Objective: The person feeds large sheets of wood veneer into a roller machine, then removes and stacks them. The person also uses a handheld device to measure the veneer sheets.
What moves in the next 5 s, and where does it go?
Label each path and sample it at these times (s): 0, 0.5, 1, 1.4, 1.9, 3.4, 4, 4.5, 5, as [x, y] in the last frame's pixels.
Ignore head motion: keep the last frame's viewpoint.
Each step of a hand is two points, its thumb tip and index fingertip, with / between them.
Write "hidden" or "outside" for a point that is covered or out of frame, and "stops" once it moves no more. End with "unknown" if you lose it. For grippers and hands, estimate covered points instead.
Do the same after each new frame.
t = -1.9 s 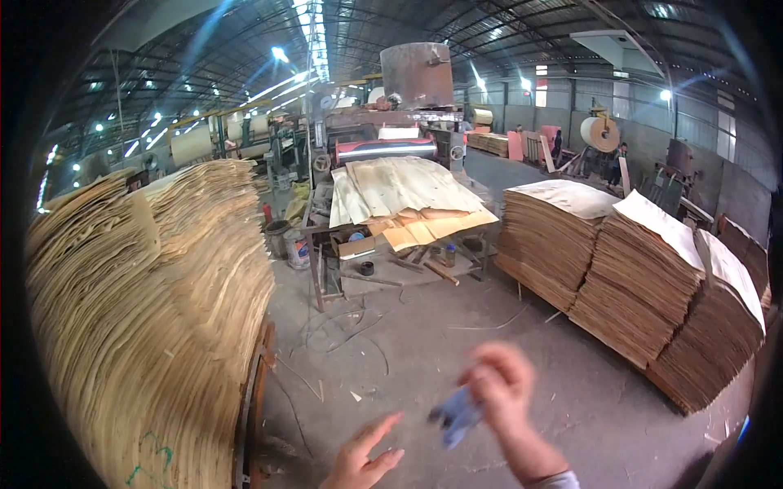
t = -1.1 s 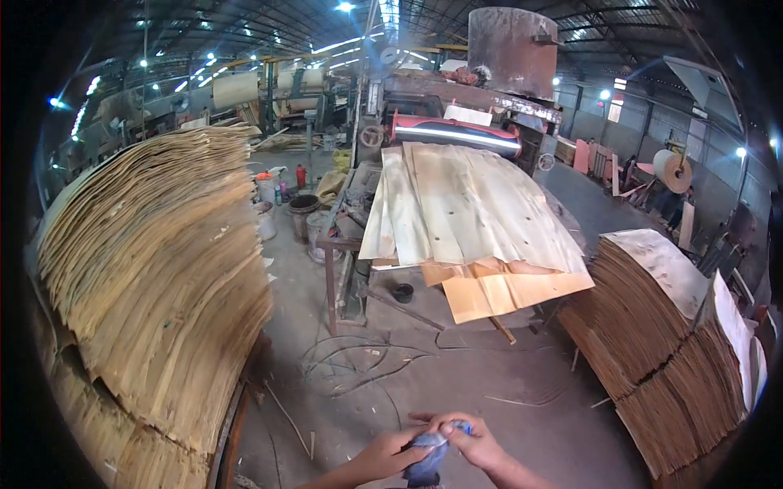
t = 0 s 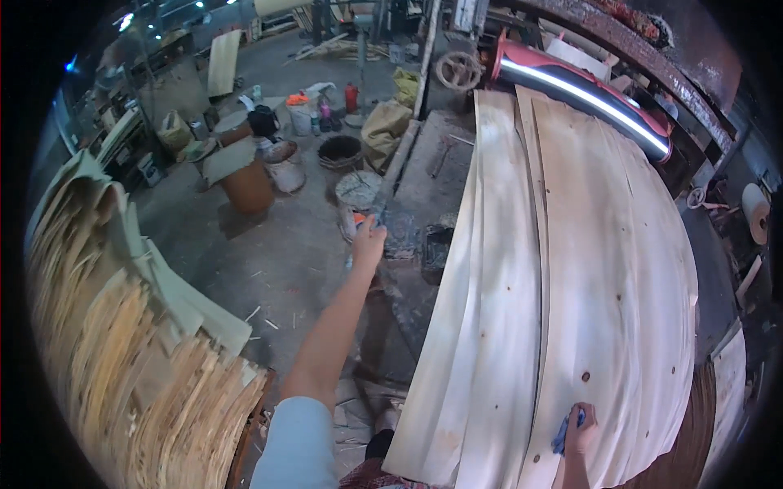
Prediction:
blue knit work glove: [566, 433] [565, 419] [568, 414] [565, 411] [586, 399] [677, 446] [692, 447] [686, 448] [697, 456]
left hand: [383, 229]/[372, 219] [402, 206]/[396, 197] [404, 203]/[396, 196] [397, 203]/[386, 189] [536, 365]/[547, 350] [662, 456]/[663, 450] [687, 456]/[681, 454] [683, 450]/[678, 450] [697, 447]/[693, 451]
right hand: [578, 409]/[578, 406] [575, 400]/[578, 397] [576, 395]/[580, 391] [573, 394]/[577, 390] [594, 381]/[594, 377] [703, 412]/[696, 418] [691, 457]/[695, 451] [692, 448]/[696, 440] [700, 459]/[704, 459]

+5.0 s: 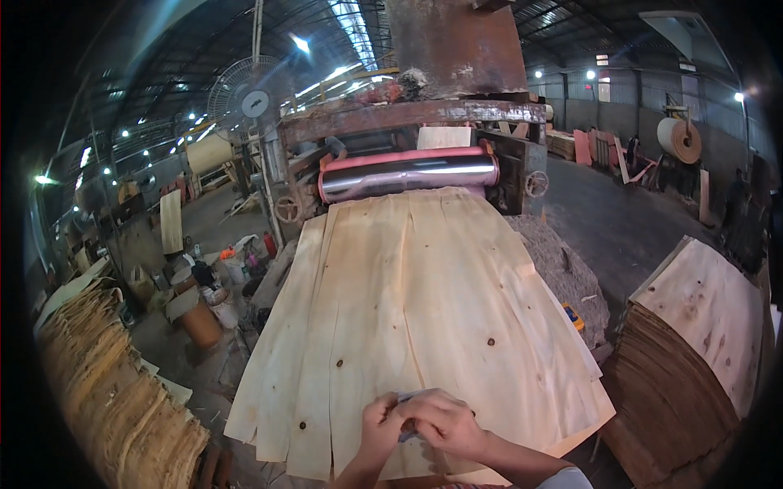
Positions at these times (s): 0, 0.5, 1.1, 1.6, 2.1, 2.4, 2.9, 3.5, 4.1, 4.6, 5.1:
blue knit work glove: [406, 413] [384, 425] [394, 428] [438, 379] [434, 411] [448, 397] [425, 400] [404, 415] [441, 376] [455, 381] hidden
left hand: [407, 405]/[407, 411] [426, 440]/[418, 443] [437, 461]/[432, 463] [447, 438]/[455, 434] [458, 448]/[465, 448] [457, 453]/[465, 454] [443, 445]/[434, 439] [438, 446]/[437, 439] [447, 425]/[448, 418] [454, 447]/[458, 443] [339, 454]/[336, 441]
right hand: [419, 418]/[407, 414] [420, 425]/[414, 422] [393, 440]/[375, 436] [446, 375]/[434, 359] [418, 399]/[372, 411] [437, 386]/[406, 355] [402, 414]/[394, 402] [382, 428]/[366, 419] [432, 351]/[421, 339] [459, 349]/[436, 338] [484, 395]/[474, 396]

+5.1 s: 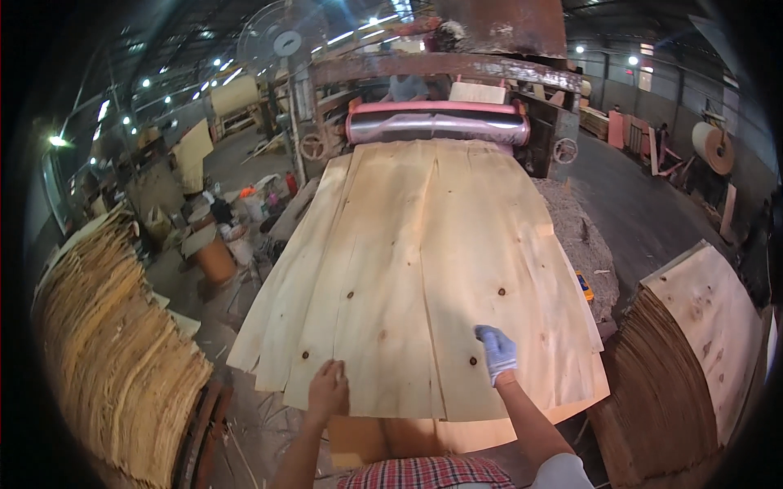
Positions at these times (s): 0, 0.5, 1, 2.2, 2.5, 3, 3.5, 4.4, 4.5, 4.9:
large pale wood veneer sheet: [428, 254] [428, 254] [428, 254] [428, 266] [429, 263] [428, 255] [422, 237] [428, 225] stops
left hand: [342, 379]/[340, 365] [312, 381]/[303, 369] [285, 363]/[289, 358] [341, 408]/[339, 404] [325, 398]/[325, 395] [363, 408]/[371, 400] [345, 378]/[350, 361] [379, 345]/[382, 349] [382, 351]/[383, 356] [409, 367]/[398, 362]
right hand: [491, 330]/[481, 330] [490, 344]/[488, 336] [489, 344]/[486, 337] [489, 350]/[485, 343] [488, 346]/[484, 340] [488, 340]/[484, 335] [416, 442]/[397, 444] [471, 344]/[470, 344] stops

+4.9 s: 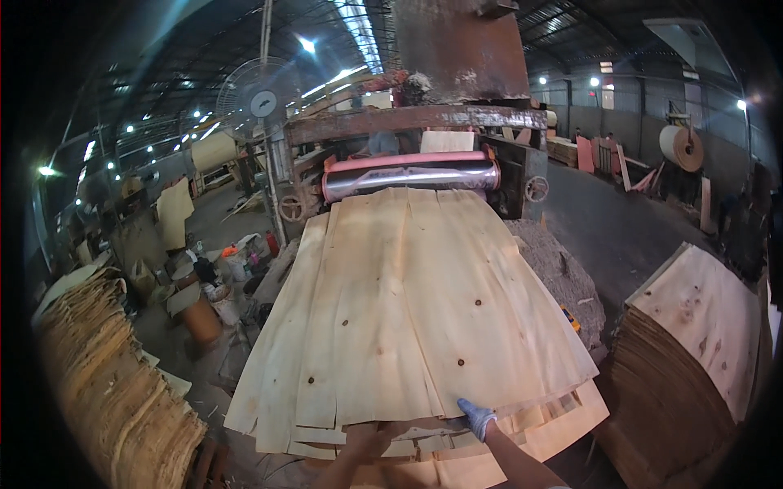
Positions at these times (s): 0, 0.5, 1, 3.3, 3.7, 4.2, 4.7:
left hand: [403, 427]/[392, 423] [389, 434]/[385, 425] [386, 433]/[381, 423] outside outside [316, 456]/[260, 435] [381, 433]/[387, 412]

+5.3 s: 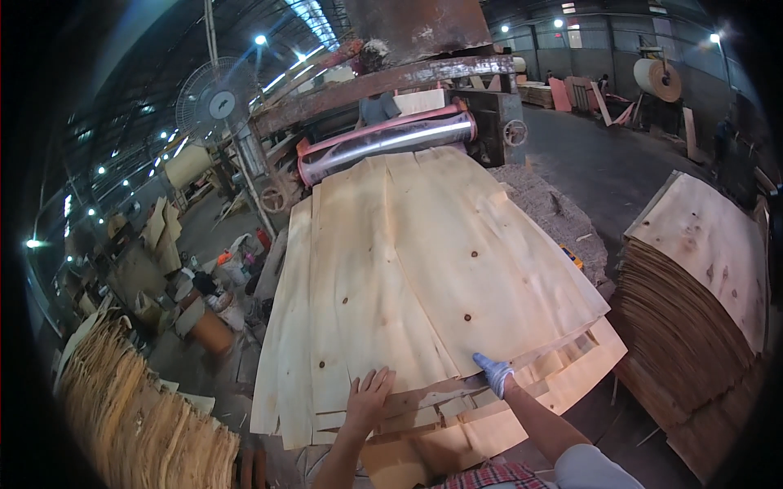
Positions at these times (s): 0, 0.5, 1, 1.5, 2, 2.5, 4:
large pale wood veneer sheet: [404, 251] [399, 251] [388, 259] stops
left hand: [387, 396]/[392, 377] [379, 392]/[382, 374] [370, 401]/[361, 379] [362, 401]/[358, 377] [370, 401]/[365, 376] [363, 399]/[362, 377] [360, 401]/[359, 376]
right hand: [476, 356]/[475, 355] [470, 356]/[469, 361] [463, 366]/[463, 367] [461, 366]/[466, 364] [468, 364]/[471, 367] [463, 366]/[468, 365] [461, 366]/[467, 362]

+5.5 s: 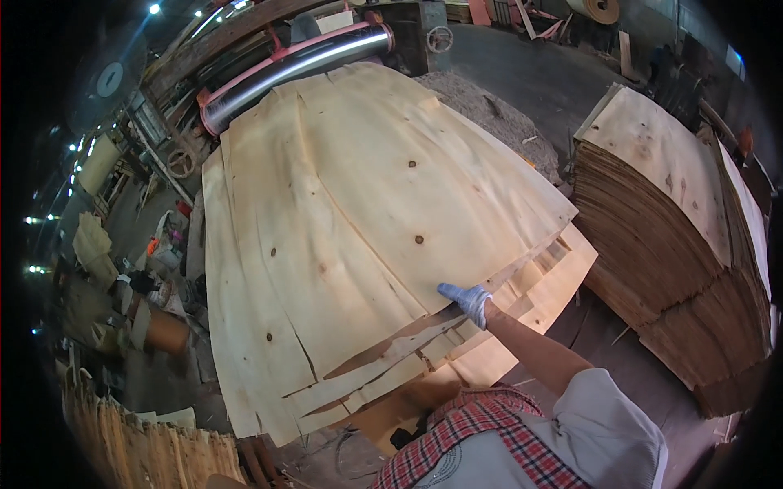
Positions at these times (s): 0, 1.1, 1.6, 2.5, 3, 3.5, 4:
large pale wood veneer sheet: [336, 189] [318, 175] [307, 183] [301, 179] [295, 176] [295, 177] [294, 160]
left hand: [359, 464]/[347, 440] outside/[327, 473] unknown
right hand: [439, 285]/[439, 282] [371, 189]/[364, 191] [406, 233]/[399, 234] [405, 264]/[400, 265] [402, 262]/[396, 264] [397, 260]/[389, 262] [378, 222]/[376, 222]

